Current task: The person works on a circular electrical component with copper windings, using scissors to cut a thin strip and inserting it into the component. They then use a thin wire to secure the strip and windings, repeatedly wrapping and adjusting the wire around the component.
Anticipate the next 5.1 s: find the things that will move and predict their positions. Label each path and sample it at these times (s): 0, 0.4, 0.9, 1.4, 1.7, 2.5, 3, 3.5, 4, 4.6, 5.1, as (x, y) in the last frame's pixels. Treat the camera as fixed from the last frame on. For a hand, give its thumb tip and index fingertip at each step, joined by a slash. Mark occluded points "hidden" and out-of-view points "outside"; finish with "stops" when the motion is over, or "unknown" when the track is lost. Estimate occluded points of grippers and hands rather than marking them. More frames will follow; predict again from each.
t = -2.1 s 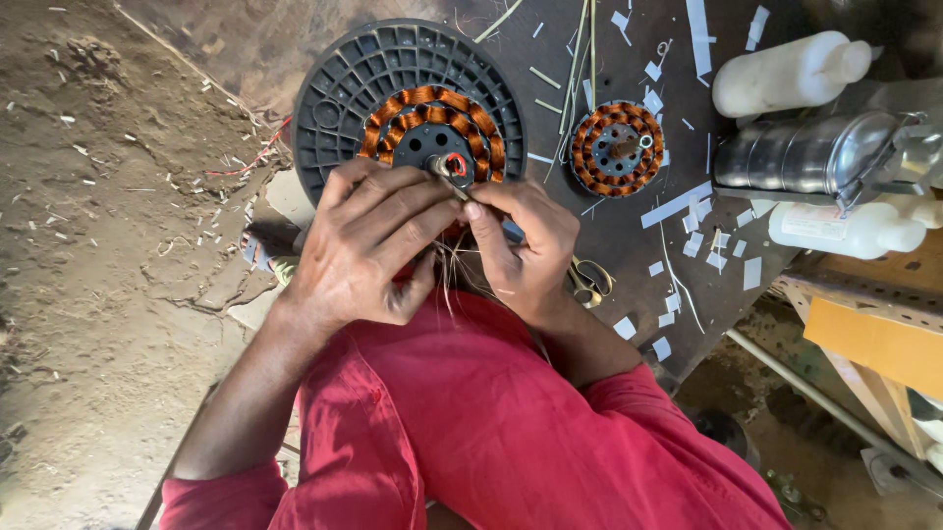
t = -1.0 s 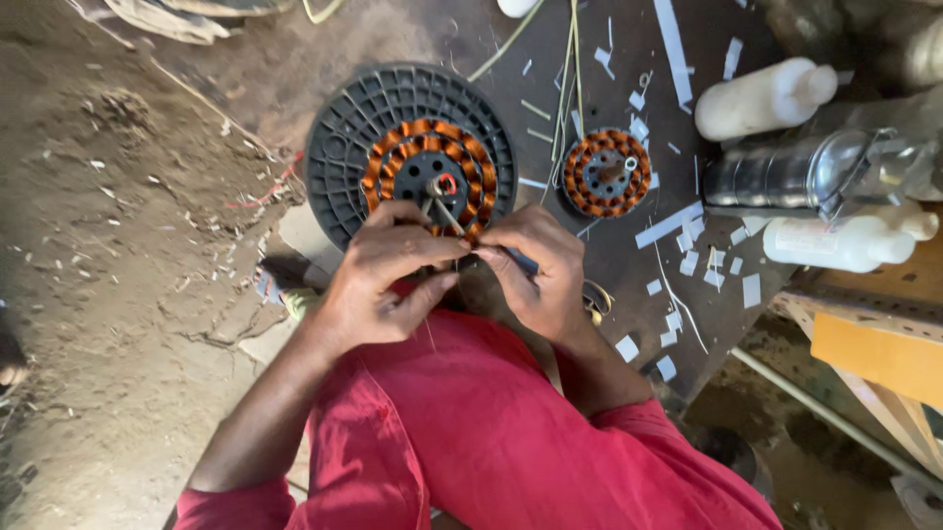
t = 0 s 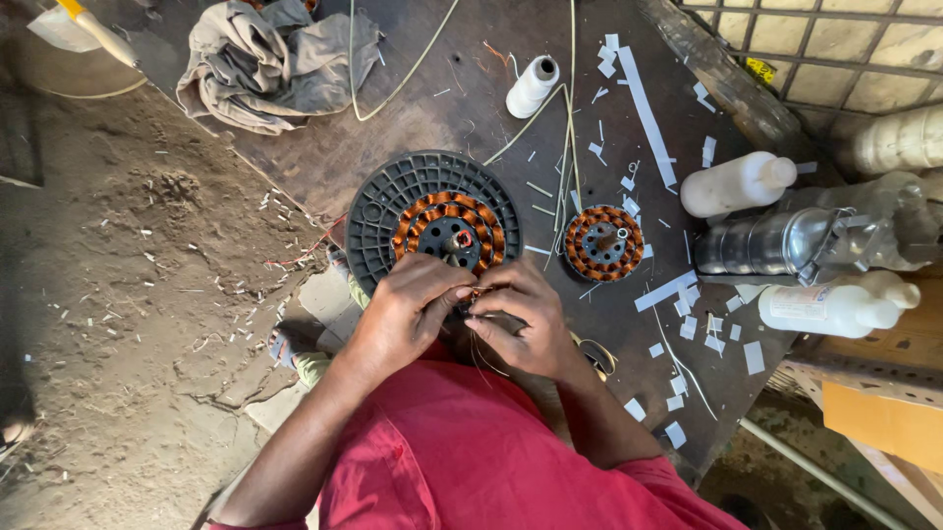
thin copper lead wires: (474, 306) (475, 313) (486, 308) (488, 296) (490, 296) (484, 292) (485, 294) (480, 309) (479, 311) (461, 278) (464, 271)
left hand: (465, 294)/(468, 279) (467, 298)/(481, 279) (480, 292)/(485, 275) (484, 300)/(483, 284) (484, 304)/(484, 287) (482, 303)/(484, 279) (483, 298)/(486, 278) (483, 301)/(482, 282) (479, 297)/(476, 281) (461, 270)/(456, 253) (449, 266)/(450, 252)
right hand: (467, 322)/(475, 309) (512, 316)/(514, 309) (507, 308)/(509, 297) (504, 290)/(509, 284) (506, 286)/(512, 283) (504, 276)/(509, 276) (503, 268)/(509, 271) (495, 297)/(498, 294) (489, 297)/(502, 298) (479, 257)/(487, 255) (489, 225)/(488, 232)

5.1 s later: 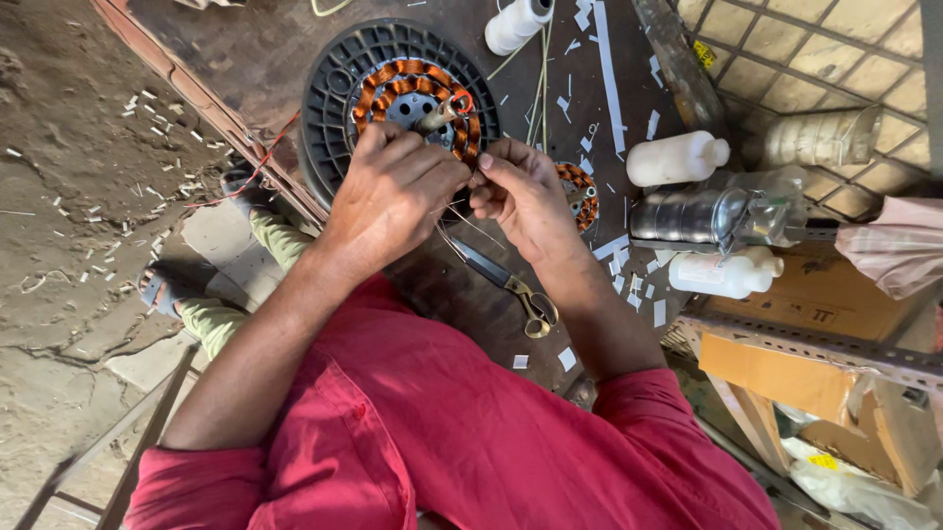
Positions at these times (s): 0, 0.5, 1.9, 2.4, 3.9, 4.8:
right hand: (488, 155)/(485, 164) (511, 175)/(513, 179) (481, 201)/(485, 191) (481, 190)/(485, 191) (474, 191)/(477, 186) (478, 196)/(475, 204)

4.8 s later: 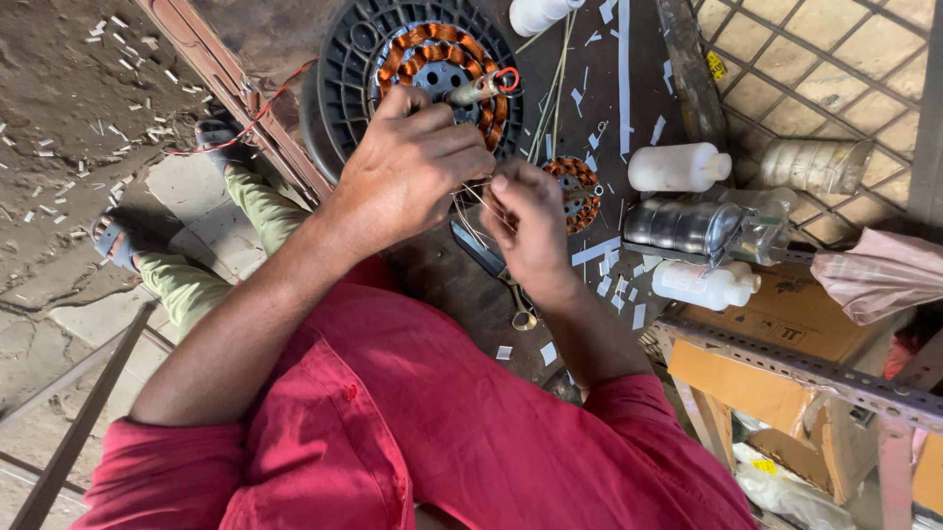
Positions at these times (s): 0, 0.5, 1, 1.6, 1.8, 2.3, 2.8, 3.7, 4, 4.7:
right hand: (496, 179)/(491, 187) (497, 175)/(495, 171) (505, 175)/(504, 173) (498, 184)/(507, 180) (493, 184)/(492, 181) (492, 186)/(500, 176) (503, 183)/(512, 171) (497, 182)/(501, 179) (501, 187)/(501, 179) (484, 196)/(512, 175)

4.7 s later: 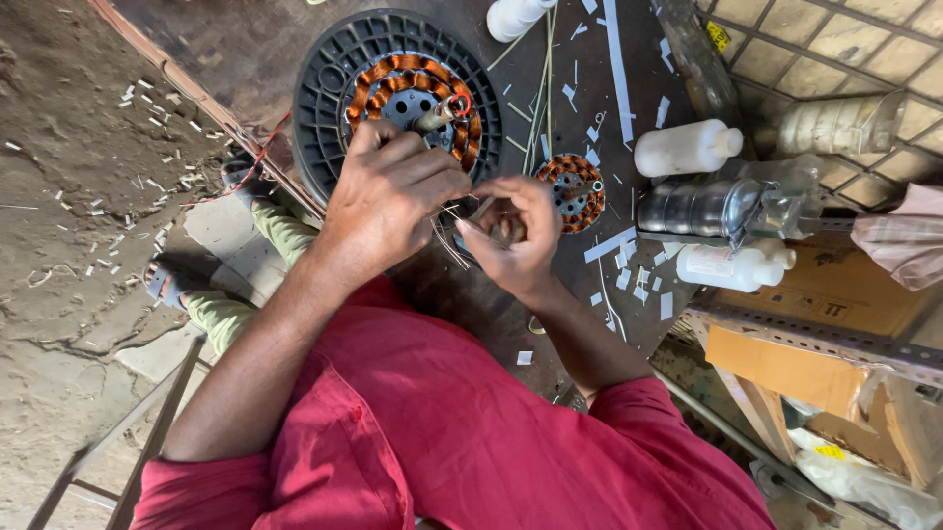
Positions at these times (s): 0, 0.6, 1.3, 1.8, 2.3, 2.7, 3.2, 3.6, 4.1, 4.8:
right hand: (469, 215)/(492, 191) (472, 216)/(475, 200) (470, 211)/(480, 201) (477, 200)/(489, 196) (474, 213)/(476, 204) (475, 204)/(484, 204) (479, 207)/(491, 201) (476, 206)/(475, 203) (476, 203)/(488, 204) (485, 204)/(488, 204)

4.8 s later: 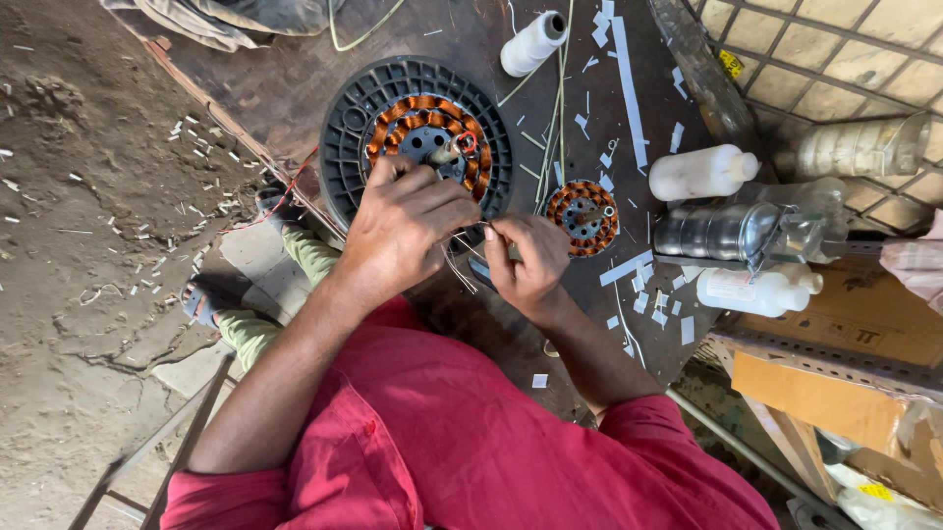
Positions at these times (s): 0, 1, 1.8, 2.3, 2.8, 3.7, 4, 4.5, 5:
thin copper lead wires: (471, 228) (485, 227) (501, 249) (476, 243) (472, 253) (455, 259) (467, 249) (463, 253) (460, 257)
large copper-wound stator: (429, 150) (429, 150) (429, 150) (429, 150) (445, 187) stops
left hand: (452, 229)/(472, 214) (451, 236)/(476, 216) (463, 260)/(486, 240) (463, 252)/(468, 232) (447, 262)/(444, 240) (439, 257)/(444, 231) (439, 263)/(445, 233) (452, 260)/(446, 230) (449, 261)/(443, 230)
right hand: (493, 225)/(497, 226) (524, 207)/(510, 226) (516, 217)/(516, 181) (484, 241)/(491, 227) (495, 238)/(494, 230) (462, 256)/(457, 235) (476, 236)/(484, 228) (469, 253)/(473, 231) (462, 253)/(465, 237)

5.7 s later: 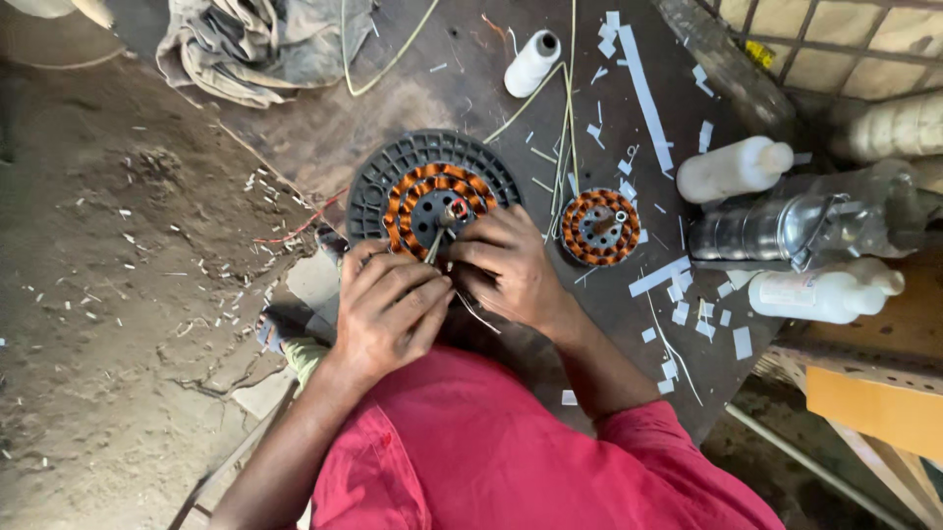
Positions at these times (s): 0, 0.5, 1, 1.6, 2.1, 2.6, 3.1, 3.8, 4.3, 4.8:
thin copper lead wires: (454, 286) (462, 281) (460, 286) (470, 260) (461, 264) (463, 255) (477, 261) (463, 260) (469, 260) (467, 269)
left hand: (447, 292)/(444, 283) (449, 291)/(445, 279) (452, 288)/(445, 267) (454, 270)/(455, 254) (448, 278)/(444, 266) (457, 264)/(458, 252) (451, 259)/(450, 249) (455, 262)/(455, 246) stops
right hand: (457, 273)/(450, 255) (453, 269)/(454, 250) (459, 269)/(459, 257) (462, 262)/(474, 258) (471, 249)/(482, 250) (467, 253)/(478, 252) (506, 251)/(509, 247) (475, 271)/(475, 265) (480, 251)/(483, 248) (475, 254)/(482, 249)

